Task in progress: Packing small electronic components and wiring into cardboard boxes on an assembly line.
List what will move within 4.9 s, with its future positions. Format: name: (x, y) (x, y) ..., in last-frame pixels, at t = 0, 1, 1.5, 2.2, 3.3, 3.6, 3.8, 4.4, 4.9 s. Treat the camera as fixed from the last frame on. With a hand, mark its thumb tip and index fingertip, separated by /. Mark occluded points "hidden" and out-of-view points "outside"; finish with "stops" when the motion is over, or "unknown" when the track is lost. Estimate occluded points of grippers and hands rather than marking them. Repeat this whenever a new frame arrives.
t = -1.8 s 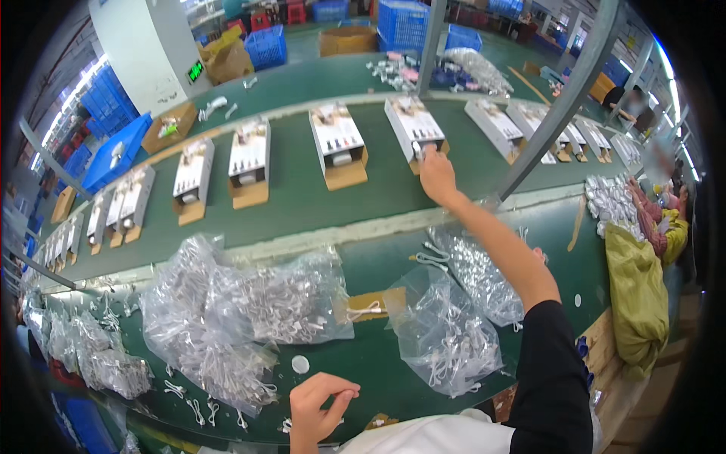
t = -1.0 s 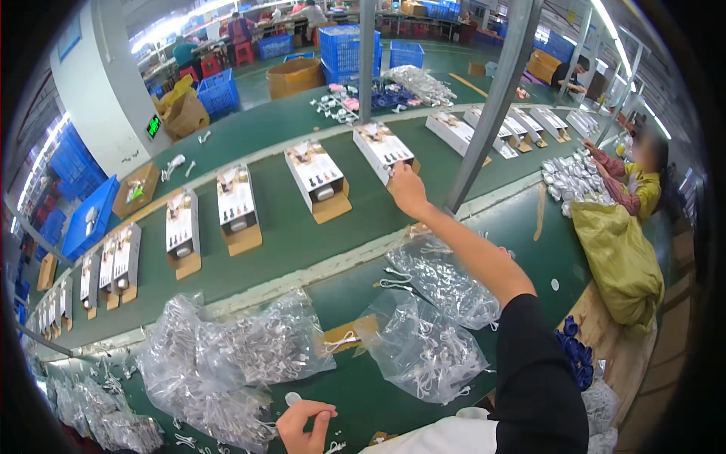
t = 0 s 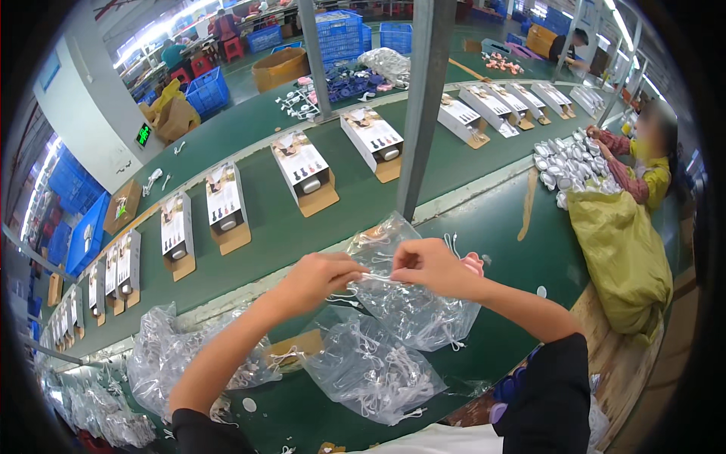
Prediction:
clear plastic bag of a few white cables: (372, 369) (372, 369) (372, 369) (372, 369) (369, 370) (334, 355) (325, 343) (309, 303) (458, 253)
small heap of white cables: (386, 380) (386, 380) (386, 380) (386, 380) (387, 376) (350, 359) (349, 349) (309, 310) (331, 346)
coiled white USB cable: (383, 277) (431, 274) hidden hidden hidden hidden hidden hidden hidden
coiled white USB cable: (365, 276) (388, 237) (353, 165) (379, 170) hidden hidden hidden hidden hidden
left hand: (356, 279)/(362, 270) (385, 238)/(387, 235) (363, 187)/(363, 186) (357, 197)/(374, 183) (323, 376)/(308, 350) (302, 358)/(277, 337) (282, 344)/(262, 336) (234, 342)/(264, 349) (313, 361)/(314, 337)
right hand: (393, 277)/(398, 272) (445, 253)/(444, 243) (422, 141)/(425, 140) (444, 252)/(435, 246) (436, 423)/(430, 405) (407, 400)/(400, 369) (383, 364)/(372, 335) (353, 264)/(358, 256) (515, 205)/(519, 213)

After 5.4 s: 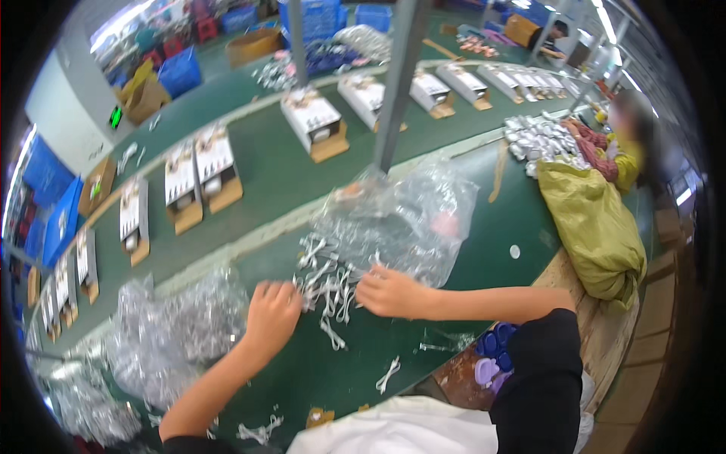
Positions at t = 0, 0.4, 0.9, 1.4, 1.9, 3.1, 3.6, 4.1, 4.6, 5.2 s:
coiled white USB cable: (363, 278) (427, 124) hidden hidden hidden hidden hidden hidden hidden hidden
coiled white USB cable: (302, 295) (298, 297) (352, 116) (353, 120) hidden hidden hidden hidden hidden hidden
coiled white USB cable: hidden hidden hidden hidden (295, 250) (264, 144) (250, 153) (250, 153) (250, 153) hidden
coiled white USB cable: hidden hidden hidden hidden hidden (322, 292) (293, 246) (207, 248) (126, 238) (144, 223)
coiled white USB cable: hidden hidden hidden hidden hidden hidden hidden (279, 266) (232, 223) (245, 166)
left hand: (297, 307)/(293, 302) (297, 305)/(291, 299) (349, 134)/(348, 130) (361, 143)/(358, 138) (295, 246)/(284, 231) (276, 154)/(272, 143) (292, 246)/(282, 232) (203, 257)/(203, 260) (132, 249)/(128, 246) (152, 241)/(154, 236)
right hand: (374, 301)/(374, 295) (437, 151)/(431, 148) (409, 108)/(415, 111) (403, 265)/(389, 253) (373, 262)/(361, 252) (337, 290)/(323, 283) (311, 273)/(313, 268) (295, 296)/(290, 285) (229, 223)/(234, 217) (255, 207)/(253, 202)

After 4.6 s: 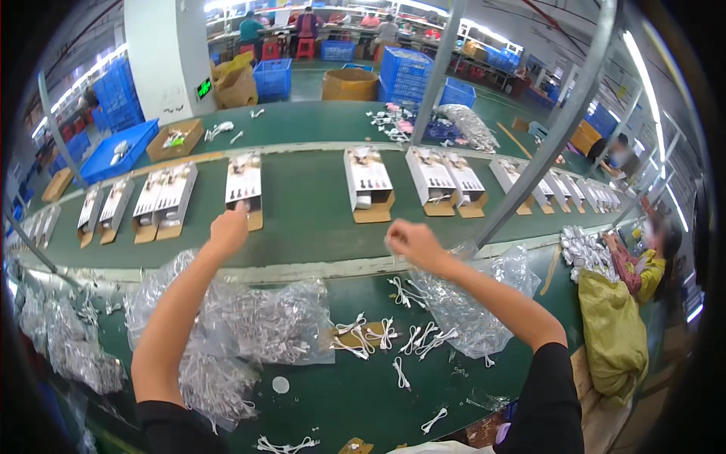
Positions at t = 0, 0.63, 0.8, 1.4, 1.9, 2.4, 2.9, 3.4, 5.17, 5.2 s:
coiled white USB cable: (243, 205) (260, 202) (266, 197) hidden hidden hidden hidden hidden hidden hidden
coiled white USB cable: (392, 245) (403, 203) (403, 203) hidden hidden hidden hidden hidden hidden hidden
coiled white USB cable: hidden hidden hidden (384, 335) (387, 327) (379, 321) (361, 279) (276, 213) hidden hidden
left hand: (245, 219)/(239, 214) (262, 223)/(264, 219) (271, 217)/(271, 215) (291, 219)/(293, 217) (324, 215)/(325, 215) (318, 257)/(317, 254) (115, 295)/(119, 287) (138, 367)/(136, 357) (121, 337)/(116, 324) (122, 336)/(118, 324)
right hand: (390, 244)/(393, 241) (393, 240)/(392, 235) (393, 308)/(388, 300) (396, 328)/(386, 322) (399, 332)/(390, 320) (393, 321)/(393, 317) (374, 283)/(377, 289) (283, 220)/(292, 219) (327, 252)/(331, 254) (319, 243)/(324, 247)

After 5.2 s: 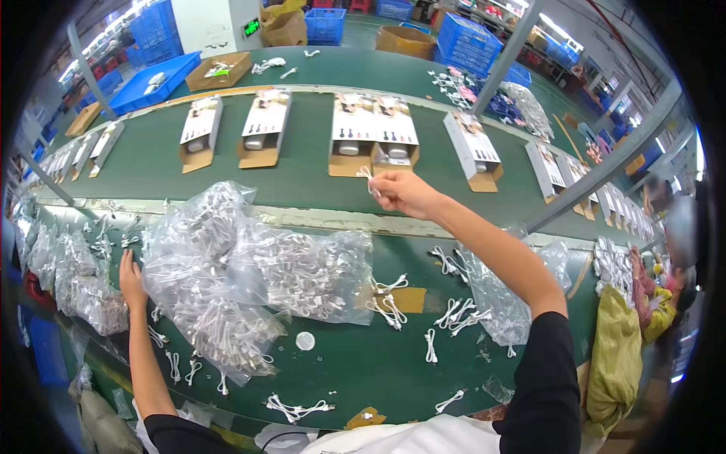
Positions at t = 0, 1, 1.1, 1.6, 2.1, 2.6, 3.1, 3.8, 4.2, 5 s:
coiled white USB cable: (369, 179) (393, 146) (408, 152) (426, 154) hidden hidden hidden hidden hidden hidden
coiled white USB cable: (392, 285) (392, 285) (392, 285) (390, 281) (418, 255) (400, 290) (411, 270) (415, 163) (415, 156) hidden
coiled white USB cable: hidden (398, 304) (398, 304) (398, 304) (398, 304) (388, 294) (407, 270) (422, 165) (424, 160) (404, 142)
right hand: (371, 189)/(374, 194) (399, 143)/(400, 141) (399, 151)/(402, 147) (405, 281)/(402, 270) (422, 266)/(424, 259) (401, 306)/(405, 295) (412, 290)/(419, 276) (422, 169)/(424, 165) (411, 161)/(418, 161) (393, 171)/(395, 146)

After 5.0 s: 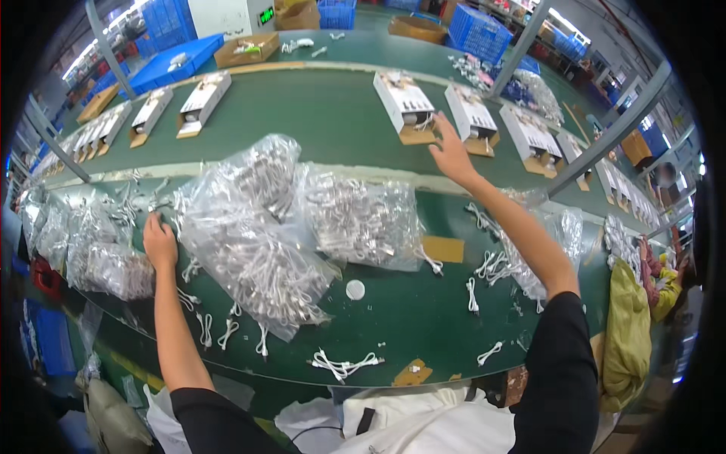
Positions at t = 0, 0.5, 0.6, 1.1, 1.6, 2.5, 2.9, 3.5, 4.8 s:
clear plastic bag of many white cables: (363, 219) (363, 219) (370, 225) (375, 175) (408, 175) (277, 86) (126, 137) hidden hidden
large heap of white cables: (360, 221) (360, 221) (370, 228) (380, 180) (419, 196) (408, 219) (419, 225) stops
coiled white USB cable: hidden hidden hidden hidden hidden (358, 160) (358, 160) (381, 160) (341, 156)
left hand: (164, 223)/(160, 213) (161, 187)/(161, 184) (223, 178)/(217, 169) (348, 128)/(317, 141) (416, 98)/(399, 119) outside/(217, 19) (27, 156)/(39, 168) (141, 426)/(135, 421) (168, 271)/(171, 266)
right hand: (437, 145)/(438, 123) (419, 246)/(406, 229) (418, 247)/(409, 221) (411, 206)/(402, 197) (441, 201)/(425, 189) (418, 236)/(430, 173) (389, 214)/(379, 199) (387, 159)/(388, 158) (354, 167)/(346, 161)

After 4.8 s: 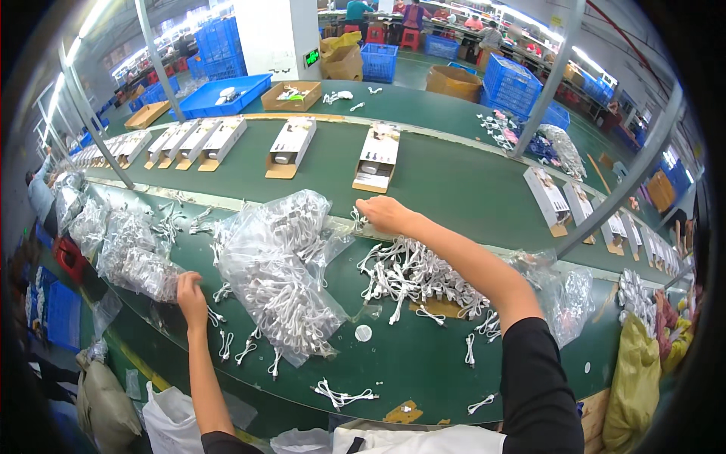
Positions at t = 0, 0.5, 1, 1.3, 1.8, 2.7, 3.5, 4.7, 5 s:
coiled white USB cable: (361, 208) (374, 222) (412, 222) (429, 238) (423, 247) (473, 213) (489, 196) hidden hidden
coiled white USB cable: (356, 221) (361, 223) (423, 230) (431, 245) hidden hidden hidden hidden hidden
coiled white USB cable: hidden hidden hidden hidden hidden hidden hidden (405, 219) (423, 228)
right hand: (374, 218)/(367, 212) (368, 220)/(364, 219) (423, 225)/(422, 221) (428, 245)/(425, 239) (423, 252)/(415, 248) (472, 218)/(475, 216) (490, 196)/(492, 198) (409, 226)/(413, 228) (427, 227)/(425, 227)

